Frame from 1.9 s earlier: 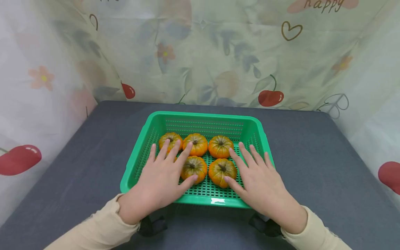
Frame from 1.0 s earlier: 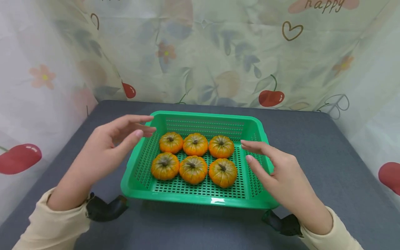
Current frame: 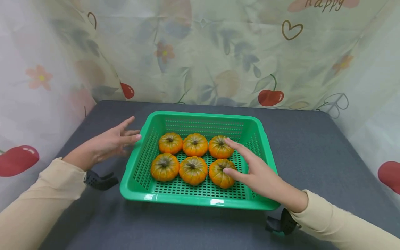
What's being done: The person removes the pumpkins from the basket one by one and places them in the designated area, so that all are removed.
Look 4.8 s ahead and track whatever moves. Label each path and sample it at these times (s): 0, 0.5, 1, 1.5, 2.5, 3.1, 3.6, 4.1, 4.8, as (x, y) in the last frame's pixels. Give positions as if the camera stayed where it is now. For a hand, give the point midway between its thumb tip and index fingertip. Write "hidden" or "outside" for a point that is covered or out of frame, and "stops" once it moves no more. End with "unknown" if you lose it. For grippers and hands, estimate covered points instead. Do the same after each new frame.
small orange pumpkin: (223, 174) (223, 174) (223, 173) (223, 178) (223, 185) (227, 182) (236, 171) (248, 152) (270, 132)
right hand: (223, 153) (219, 160) (219, 165) (218, 173) (218, 182) (222, 179) (229, 167) (242, 148) (267, 128)

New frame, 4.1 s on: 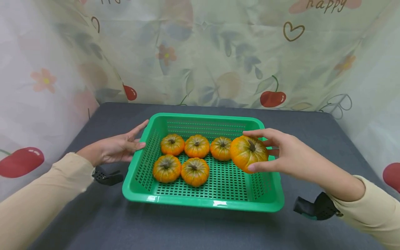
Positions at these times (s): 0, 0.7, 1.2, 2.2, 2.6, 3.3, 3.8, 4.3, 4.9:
small orange pumpkin: (249, 153) (271, 133) (283, 127) (289, 133) (288, 139) (284, 147) stops
right hand: (244, 149) (268, 129) (280, 123) (285, 127) (282, 132) (278, 141) stops

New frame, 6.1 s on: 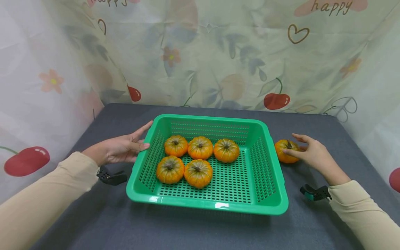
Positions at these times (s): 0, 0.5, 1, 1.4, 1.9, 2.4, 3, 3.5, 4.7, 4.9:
right hand: (284, 141) (291, 131) (295, 121) (282, 119) (244, 127) (215, 140) (201, 160) (198, 168) (197, 174) (199, 172)

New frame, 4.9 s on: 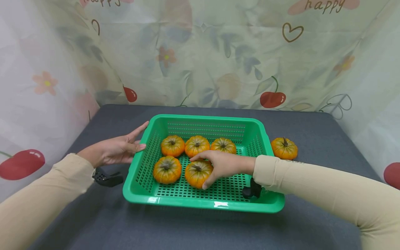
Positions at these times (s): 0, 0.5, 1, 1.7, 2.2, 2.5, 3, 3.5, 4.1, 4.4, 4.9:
small orange pumpkin: (199, 174) (207, 163) (217, 152) (238, 137) (260, 127) (272, 123) (290, 121) (307, 125) (316, 135) (315, 140) (313, 148)
right hand: (196, 171) (202, 161) (212, 150) (233, 135) (254, 125) (266, 121) (285, 117) (300, 121) (307, 129) (307, 133) (304, 142)

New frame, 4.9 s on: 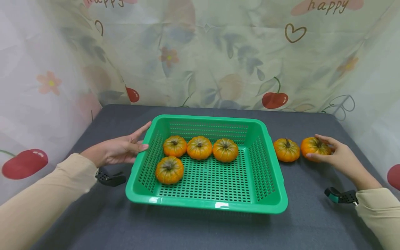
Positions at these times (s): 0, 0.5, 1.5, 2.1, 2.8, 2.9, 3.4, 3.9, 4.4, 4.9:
right hand: (307, 143) (304, 146) (303, 146) (303, 145) (311, 139) (313, 136) (323, 118) (320, 101) (275, 107) (232, 125)

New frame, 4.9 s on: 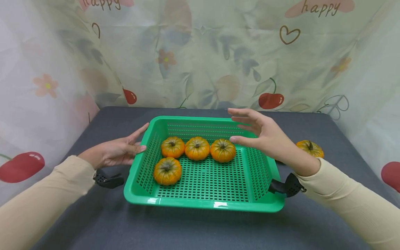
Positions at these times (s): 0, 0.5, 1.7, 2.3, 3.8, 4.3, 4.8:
small orange pumpkin: (168, 172) (168, 172) (168, 172) (168, 171) (165, 184) (166, 184) (170, 175)
right hand: (229, 125) (203, 143) (175, 162) (171, 166) (168, 179) (168, 180) (171, 171)

